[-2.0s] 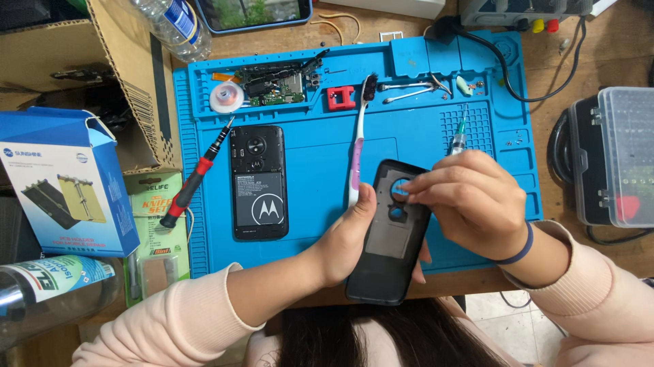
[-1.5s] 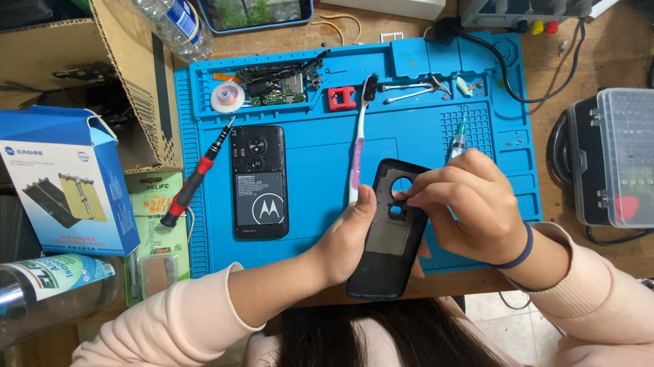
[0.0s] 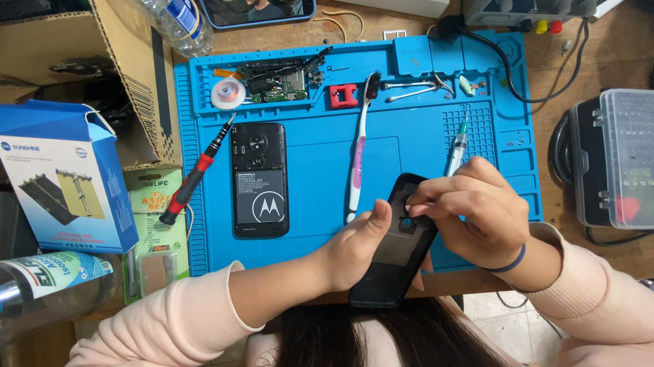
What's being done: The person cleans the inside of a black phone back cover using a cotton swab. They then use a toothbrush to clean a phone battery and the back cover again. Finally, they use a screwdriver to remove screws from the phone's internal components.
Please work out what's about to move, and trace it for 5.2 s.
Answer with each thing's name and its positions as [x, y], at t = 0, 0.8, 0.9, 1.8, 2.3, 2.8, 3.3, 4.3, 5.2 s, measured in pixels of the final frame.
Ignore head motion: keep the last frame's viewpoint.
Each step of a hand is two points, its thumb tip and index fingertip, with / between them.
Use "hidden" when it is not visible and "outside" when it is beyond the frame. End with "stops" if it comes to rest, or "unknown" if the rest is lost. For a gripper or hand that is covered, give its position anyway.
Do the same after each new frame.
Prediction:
black phone back cover: [394, 242] [397, 243] [397, 242] [389, 205] [362, 183] stops
white cotton swab: hidden hidden hidden [449, 145] [422, 136] [422, 136] [422, 136] [414, 206] [404, 225]
left hand: [385, 207]/[370, 247] [389, 209]/[424, 279] [388, 206]/[392, 254] [346, 174]/[419, 185] [317, 152]/[398, 162] [324, 154]/[403, 165] [325, 157]/[395, 158] stops
right hand: [432, 204]/[431, 217] [427, 193]/[435, 219] [428, 195]/[437, 218] [481, 156]/[493, 167] [437, 183]/[426, 150] [441, 185]/[433, 181] [422, 249]/[396, 190] [422, 248]/[425, 225] [404, 260]/[410, 244]

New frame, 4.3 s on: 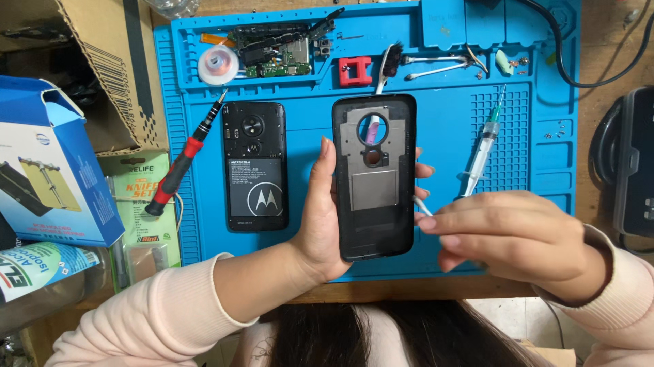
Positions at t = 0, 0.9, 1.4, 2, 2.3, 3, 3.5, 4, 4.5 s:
white cotton swab: [434, 220] [421, 245] [417, 225] [413, 235] [413, 243] [415, 261] [414, 263] [407, 256] [413, 245]
left hand: [325, 145]/[416, 156] [329, 145]/[418, 158] [332, 148]/[420, 161] [327, 154]/[414, 165] [331, 155]/[414, 169] [333, 151]/[420, 167] [333, 154]/[419, 168] [330, 152]/[416, 168] [328, 152]/[414, 166]
right hand: [438, 264]/[445, 242] [417, 281]/[425, 263] [426, 256]/[429, 251] [431, 270]/[426, 267] [446, 285]/[436, 285] [415, 287]/[426, 277] [438, 295]/[424, 291] [456, 319]/[434, 298] [413, 271]/[424, 269]

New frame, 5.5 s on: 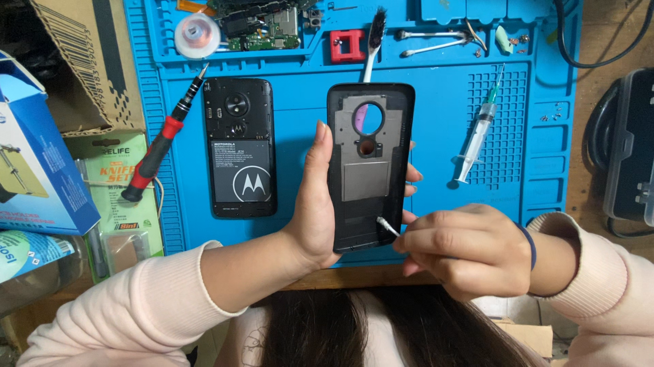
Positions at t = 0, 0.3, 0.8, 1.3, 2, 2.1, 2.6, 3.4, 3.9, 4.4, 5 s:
black phone back cover: [368, 167] [369, 167] [369, 167] [369, 165] [367, 163] [369, 164] [371, 165] [374, 168] [378, 173] [383, 174] [379, 180]
white cotton swab: [404, 240] [400, 245] [395, 245] [397, 245] [410, 240] [406, 244] [386, 249] [392, 249] [396, 246] [396, 248] [378, 259]
left hand: [320, 132]/[411, 150] [322, 132]/[412, 152] [322, 133]/[412, 153] [321, 131]/[411, 152] [320, 129]/[412, 151] [322, 129]/[413, 155] [324, 130]/[412, 158] [328, 133]/[413, 175] [337, 143]/[417, 187] [345, 147]/[417, 191] [337, 180]/[414, 171]
right hand: [411, 271]/[423, 266] [418, 290]/[442, 284] [421, 291]/[443, 288] [427, 284]/[413, 275] [419, 273]/[428, 268] [417, 276]/[431, 273] [404, 285]/[410, 278] [418, 281]/[413, 283] [417, 277]/[414, 278] [420, 278]/[414, 281] [419, 285]/[409, 293]

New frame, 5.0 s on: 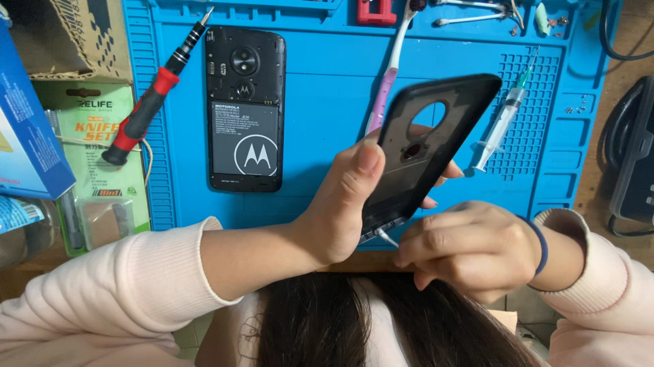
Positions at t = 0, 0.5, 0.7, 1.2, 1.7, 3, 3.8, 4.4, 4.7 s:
black phone back cover: [415, 159] [411, 156] [412, 155] [412, 155] [419, 160] [415, 156] [425, 163] [421, 185] [421, 189]
white cotton swab: [399, 246] [374, 251] [408, 238] [387, 245] [379, 244] [384, 236] [385, 236] [384, 231] [401, 210]
left hand: [377, 154]/[447, 153] [364, 138]/[442, 169] [365, 138]/[441, 168] [366, 128]/[448, 172] [374, 141]/[423, 189] [363, 132]/[447, 172] [380, 132]/[460, 182] [406, 135]/[444, 150] [408, 136]/[424, 141]
right hand: [449, 277]/[428, 283] [407, 275]/[374, 263] [422, 280]/[427, 269] [416, 285]/[422, 279] [411, 276]/[422, 268] [413, 261]/[412, 266] [422, 255]/[426, 270] [444, 275]/[417, 277] [437, 245]/[426, 251]

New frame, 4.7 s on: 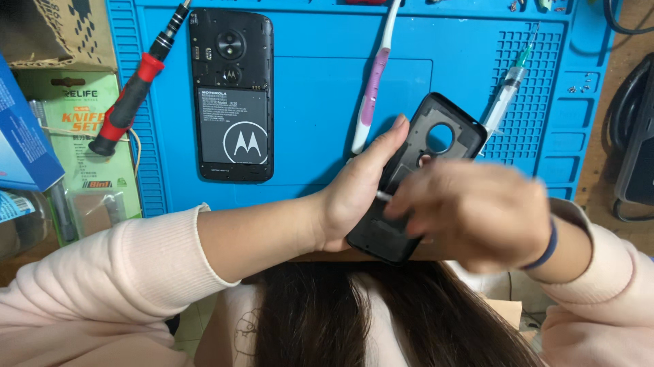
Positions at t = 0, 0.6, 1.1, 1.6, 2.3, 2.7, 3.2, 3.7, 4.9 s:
black phone back cover: [417, 178] [419, 182] [416, 190] [420, 200] [417, 212] [414, 211] [418, 206] [420, 199] [423, 196]
white cotton swab: [392, 199] [383, 217] [414, 176] [441, 141] [477, 130] [463, 152] [473, 133] [488, 128] [513, 135]
left hand: [401, 123]/[420, 129] [411, 123]/[461, 183] [409, 129]/[449, 214] [413, 137]/[465, 229] [418, 144]/[473, 230] [416, 145]/[471, 218] [420, 138]/[469, 229] [414, 133]/[468, 223] [414, 136]/[473, 202]
right hand: [428, 234]/[419, 240] [460, 285]/[410, 281] [472, 214]/[435, 216] [495, 162]/[464, 192] [513, 146]/[494, 177] [503, 184]/[487, 200] [498, 153]/[493, 181] [500, 154]/[496, 178] [536, 154]/[545, 166]

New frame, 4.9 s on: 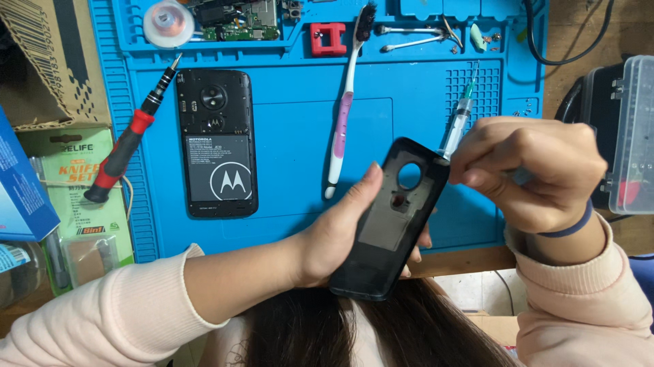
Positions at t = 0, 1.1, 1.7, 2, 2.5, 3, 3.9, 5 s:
black phone back cover: [390, 219] [385, 210] [387, 215] [385, 214] [388, 217] [383, 206] [363, 175] [354, 165]
white cotton swab: [451, 163] [440, 156] [450, 170] [450, 159] [450, 175] [430, 175] [480, 136] [432, 190]
left hand: [375, 167]/[436, 221] [367, 160]/[427, 193] [375, 163]/[429, 201] [372, 161]/[423, 201] [378, 166]/[421, 205] [370, 171]/[422, 197] [327, 139]/[398, 147] [310, 130]/[393, 153]
right hand: [468, 177]/[481, 187] [478, 177]/[481, 180] [487, 177]/[480, 188] [491, 163]/[486, 169] [489, 176]/[483, 184] [462, 182]/[457, 190] [506, 124]/[491, 131] [418, 194]/[435, 189]

